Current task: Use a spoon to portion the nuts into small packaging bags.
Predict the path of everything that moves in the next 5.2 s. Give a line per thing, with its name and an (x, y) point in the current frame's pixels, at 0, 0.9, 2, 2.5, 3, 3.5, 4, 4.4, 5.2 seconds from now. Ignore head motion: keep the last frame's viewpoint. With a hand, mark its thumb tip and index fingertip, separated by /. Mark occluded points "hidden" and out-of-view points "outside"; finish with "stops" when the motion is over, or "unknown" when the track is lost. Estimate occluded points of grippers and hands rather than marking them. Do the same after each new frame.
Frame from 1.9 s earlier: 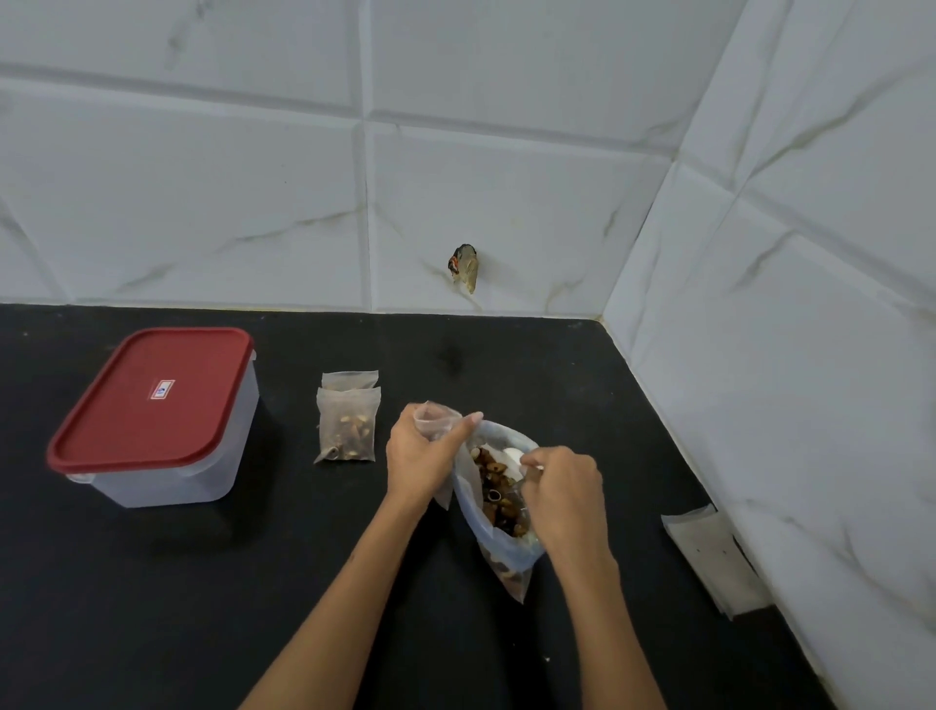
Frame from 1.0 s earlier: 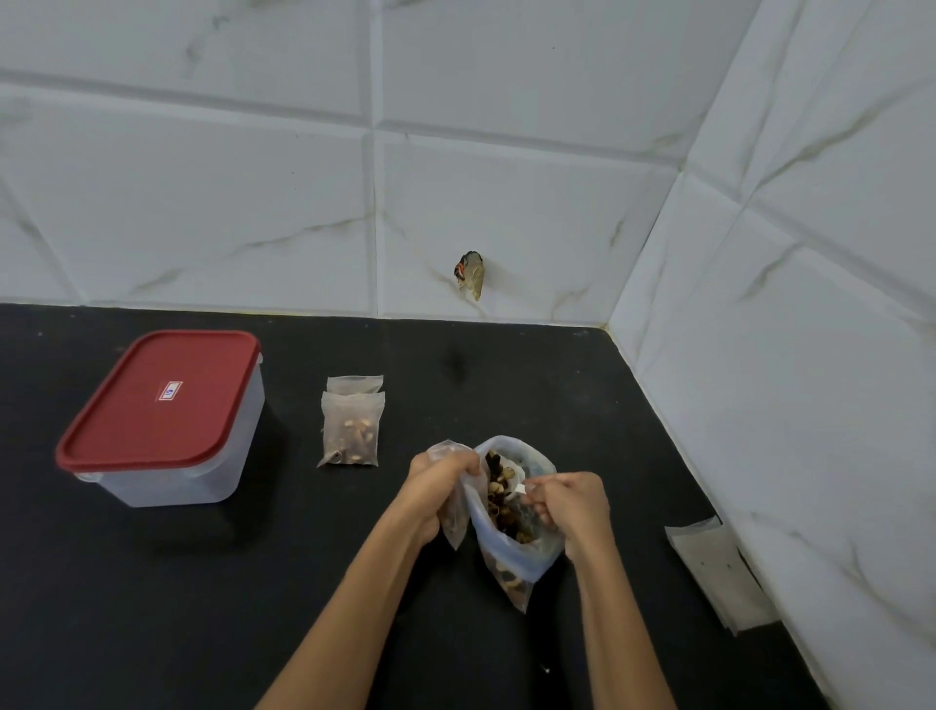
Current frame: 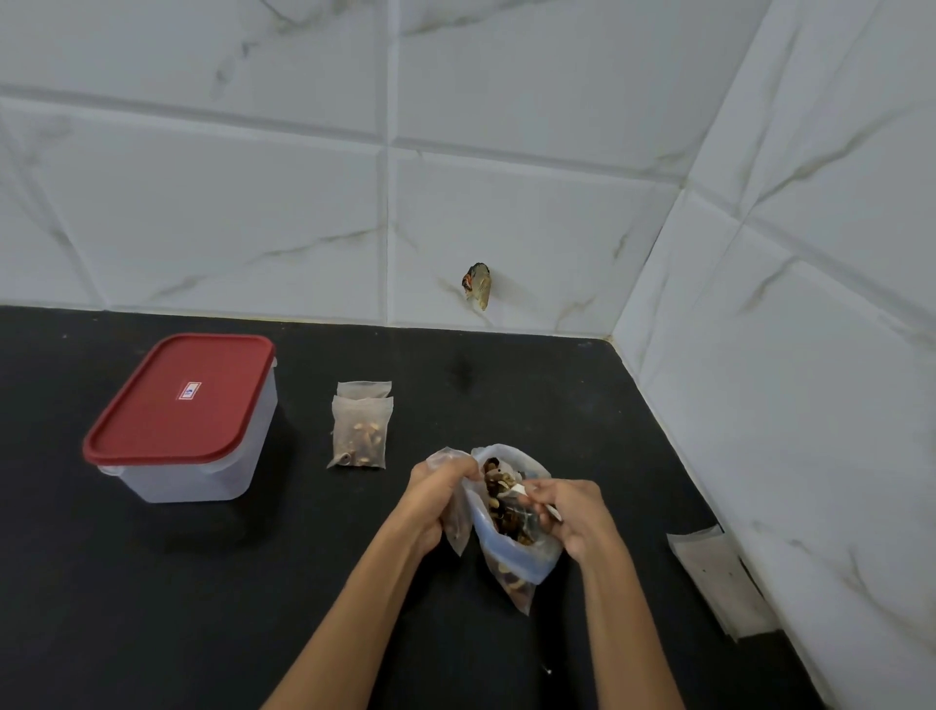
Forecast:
white plastic spoon: (524, 492) (505, 434) (513, 498) (540, 523) stops
small translucent packaging bag: (455, 501) (477, 438) (417, 458) (334, 461) (278, 491) (294, 483) (326, 481) (349, 474) (323, 494)
left hand: (484, 476)/(474, 467) (515, 440)/(481, 413) (479, 452)/(434, 433) (347, 429)/(357, 414) (287, 452)/(304, 448) (311, 432)/(325, 436) (333, 430)/(355, 444) (321, 427)/(333, 427) (319, 436)/(325, 445)
right hand: (528, 496)/(520, 490) (513, 441)/(500, 421) (521, 495)/(517, 486) (352, 434)/(348, 423) (316, 452)/(324, 446) (346, 435)/(335, 441) (373, 434)/(358, 440) (398, 426)/(385, 436) (326, 441)/(321, 443)

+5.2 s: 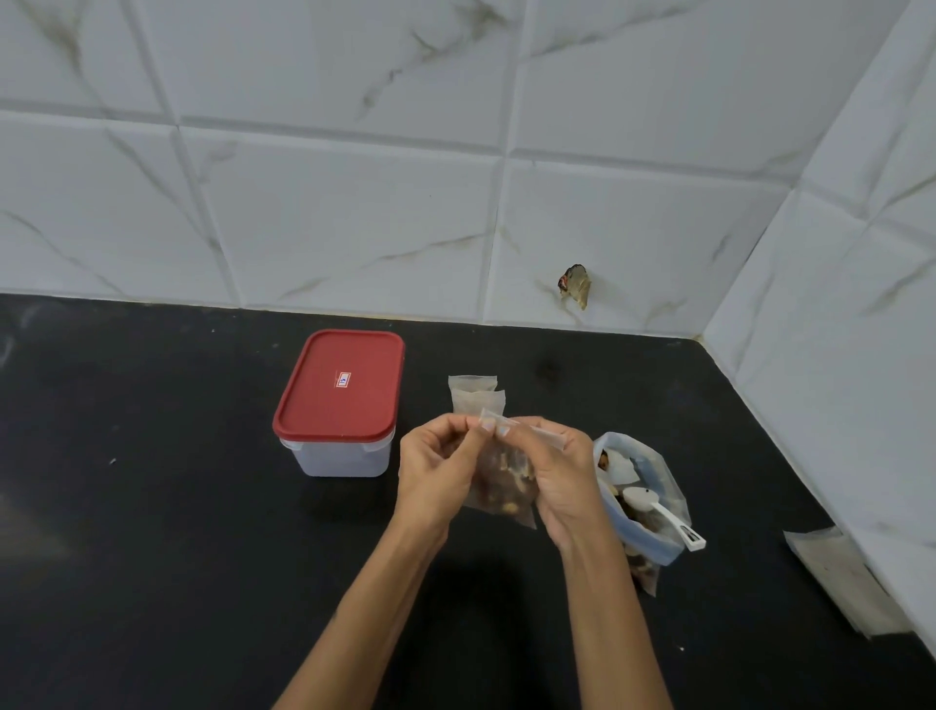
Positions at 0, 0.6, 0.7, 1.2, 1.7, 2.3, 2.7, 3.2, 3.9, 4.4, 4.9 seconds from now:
small translucent packaging bag: (505, 471) (486, 474) (484, 475) (481, 475) (479, 454) (480, 454) stops
small translucent packaging bag: (847, 581) (847, 581) (847, 581) (847, 581) (847, 581) (847, 581) (847, 581) (830, 571) (851, 579) (708, 450) (590, 454)
left hand: (492, 421)/(499, 429) (472, 420)/(476, 431) (464, 421)/(469, 433) (455, 434)/(463, 444) (451, 423)/(458, 435) (445, 424)/(445, 424) (525, 390)/(524, 377) (824, 547)/(831, 580) (839, 552)/(848, 585) (856, 523)/(761, 426) (667, 480)/(619, 413)
right hand: (497, 426)/(492, 427) (492, 435)/(488, 440) (494, 441)/(490, 444) (510, 449)/(504, 451) (509, 423)/(503, 430) (517, 421)/(511, 418) (576, 375)/(586, 356) (892, 608)/(909, 612) (931, 652)/outside (769, 502)/(750, 486) (634, 457)/(648, 448)

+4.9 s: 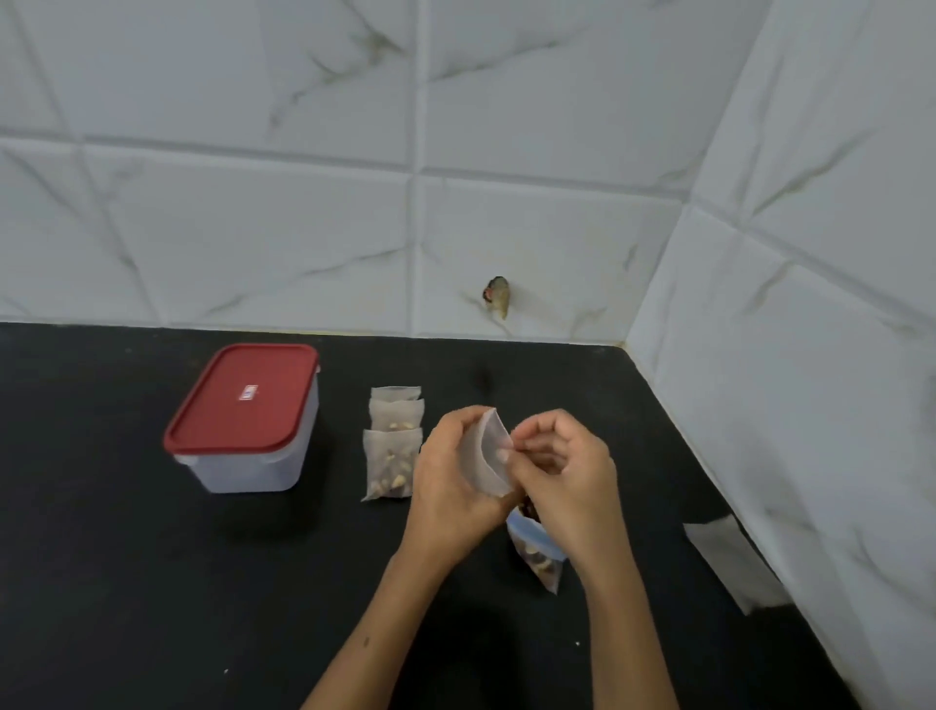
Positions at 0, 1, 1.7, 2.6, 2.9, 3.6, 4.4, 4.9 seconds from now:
white plastic spoon: hidden (562, 512) (552, 508) (561, 512) (572, 515) (573, 528) (609, 476) (580, 455)
large plastic bag of nuts: (535, 546) (535, 546) (533, 500) (543, 503) (548, 506) (555, 514) (572, 533) (572, 533)
small translucent packaging bag: (487, 454) (473, 502) (499, 541) (504, 539) (508, 533) (513, 522) (539, 478) (549, 472)
left hand: (533, 470)/(495, 409) (523, 485)/(486, 488) (534, 526)/(517, 519) (541, 532)/(520, 517) (541, 525)/(526, 513) (542, 522)/(519, 506) (568, 493)/(535, 450) (577, 481)/(545, 441)
right hand: (501, 449)/(509, 439) (563, 505)/(574, 513) (565, 498)/(559, 484) (575, 491)/(578, 486) (584, 508)/(591, 507) (583, 534)/(578, 536) (624, 486)/(607, 474) (597, 439)/(584, 419)

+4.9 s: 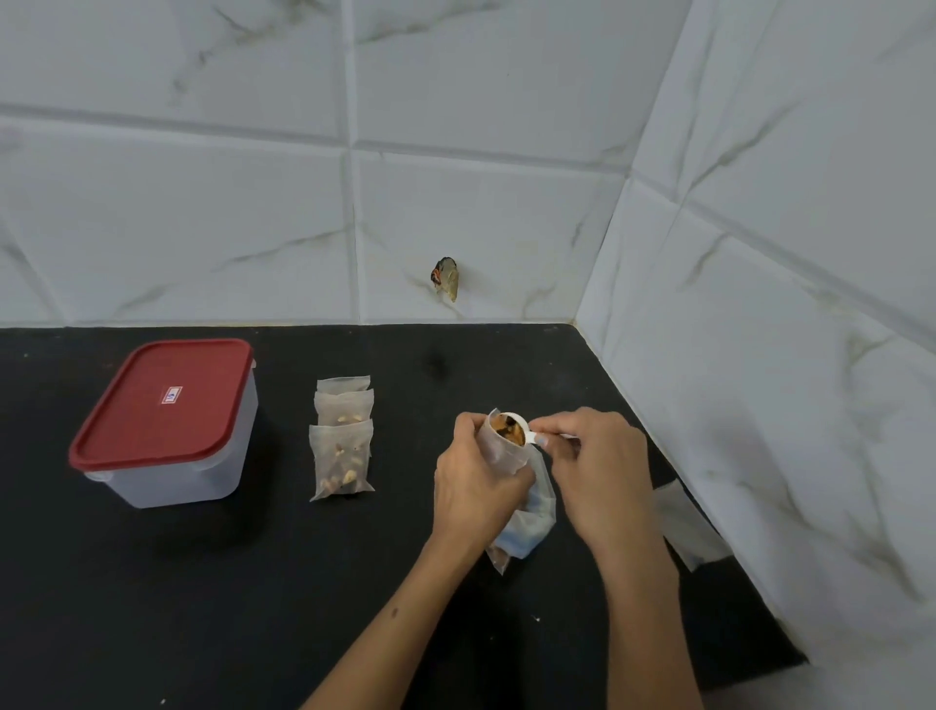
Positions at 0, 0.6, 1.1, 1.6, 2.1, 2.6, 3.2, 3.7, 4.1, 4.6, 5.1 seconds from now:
white plastic spoon: (532, 436) (506, 423) (522, 480) (521, 486) (525, 497) (534, 509) (527, 511) (532, 510) (551, 450) (524, 444) (523, 434)
large plastic bag of nuts: (529, 512) (529, 512) (507, 496) (499, 497) (504, 499) (506, 501) (506, 505) (510, 507) (525, 521) stops
small translucent packaging bag: (505, 454) (496, 445) (459, 475) (449, 487) (455, 496) (457, 499) (459, 505) (452, 508) (476, 458) (488, 456) (484, 450)
left hand: (531, 462)/(497, 425) (527, 448)/(492, 418) (495, 478)/(455, 464) (472, 487)/(458, 472) (481, 498)/(473, 479) (484, 499)/(476, 476) (488, 504)/(477, 481) (484, 506)/(474, 482) (493, 449)/(468, 436) (528, 462)/(494, 435) (520, 459)/(487, 430)
right hand: (548, 420)/(535, 400) (527, 434)/(514, 420) (534, 472)/(532, 460) (530, 483)/(525, 476) (535, 491)/(530, 493) (541, 511)/(531, 507) (534, 506)/(526, 504) (541, 522)/(527, 510) (562, 457)/(551, 446) (537, 444)/(521, 428) (537, 442)/(522, 424)

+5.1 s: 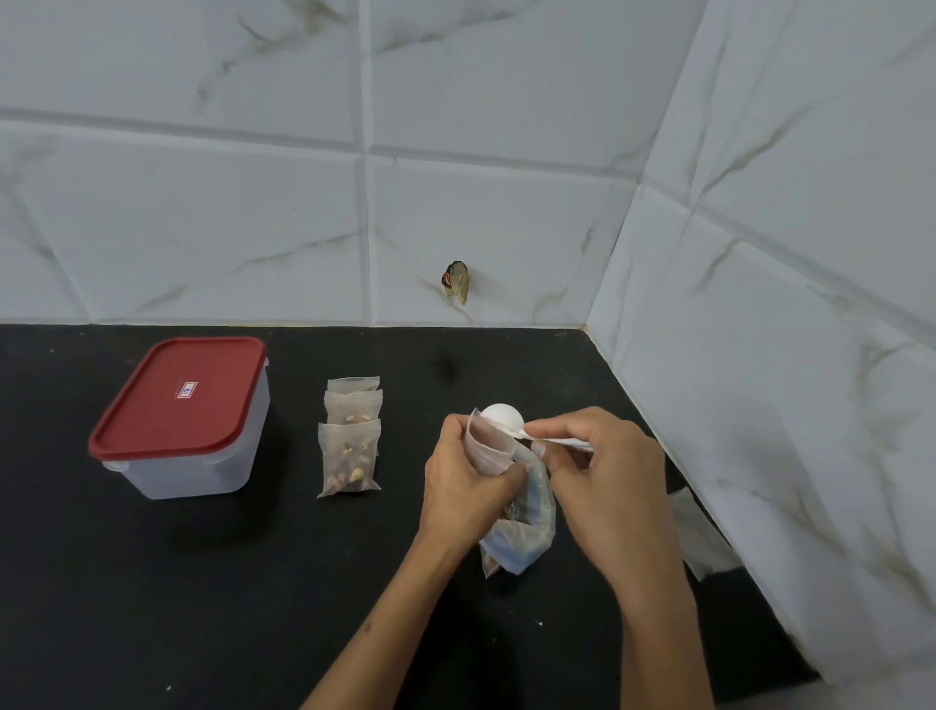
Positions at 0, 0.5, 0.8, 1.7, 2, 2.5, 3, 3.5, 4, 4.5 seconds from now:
white plastic spoon: (526, 433) (524, 451) (549, 428) (522, 497) (528, 504) (538, 502) (526, 442) (517, 456) (522, 456) (540, 442)
large plastic bag of nuts: (524, 521) (524, 521) (524, 521) (509, 509) (507, 510) (510, 513) (495, 493) stops
small translucent packaging bag: (488, 449) (491, 454) (485, 452) (463, 498) (457, 505) (463, 507) (486, 460) stops
left hand: (524, 459)/(491, 430) (530, 461)/(494, 432) (522, 467)/(482, 434) (488, 494)/(480, 483) (480, 507)/(484, 487) (491, 502)/(478, 481) (517, 464)/(481, 440) (525, 468)/(483, 439) (526, 467)/(484, 437) (519, 475)/(475, 440)
right hand: (540, 441)/(525, 424) (527, 450)/(513, 433) (554, 432)/(551, 411) (541, 498)/(525, 487) (546, 504)/(532, 500) (550, 517)/(540, 504) (534, 447)/(522, 432) (530, 464)/(512, 451) (529, 461)/(519, 448) (550, 451)/(548, 435)

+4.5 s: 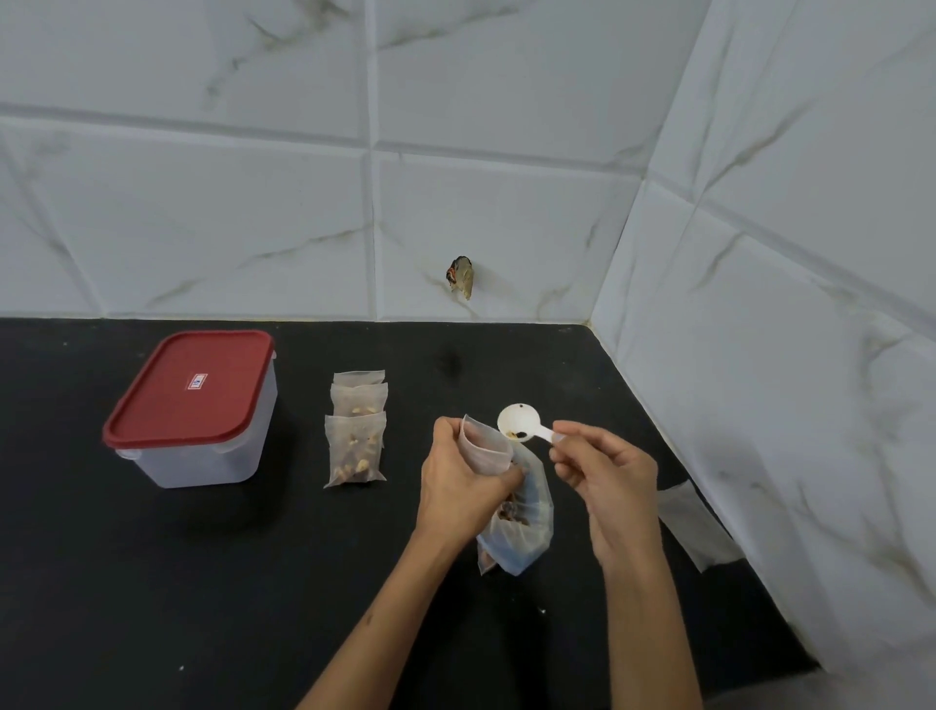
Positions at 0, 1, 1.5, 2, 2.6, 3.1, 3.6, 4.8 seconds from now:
white plastic spoon: (543, 432) (529, 504) stops
small translucent packaging bag: (486, 451) (405, 450) (362, 460) (358, 459) (362, 463) (363, 466) (359, 496) (348, 473)
left hand: (522, 465)/(479, 431) (399, 422)/(415, 419) (368, 426)/(382, 434) (374, 426)/(388, 430) (382, 436)/(383, 434) (358, 436)/(373, 436) (345, 458)/(358, 462) (465, 411)/(475, 400)
right hand: (553, 441)/(551, 425) (417, 430)/(416, 425) (394, 438)/(397, 433) (396, 438)/(390, 433) (394, 441)/(386, 440) (392, 435)/(383, 436) (393, 462)/(388, 464) (516, 435)/(517, 422)

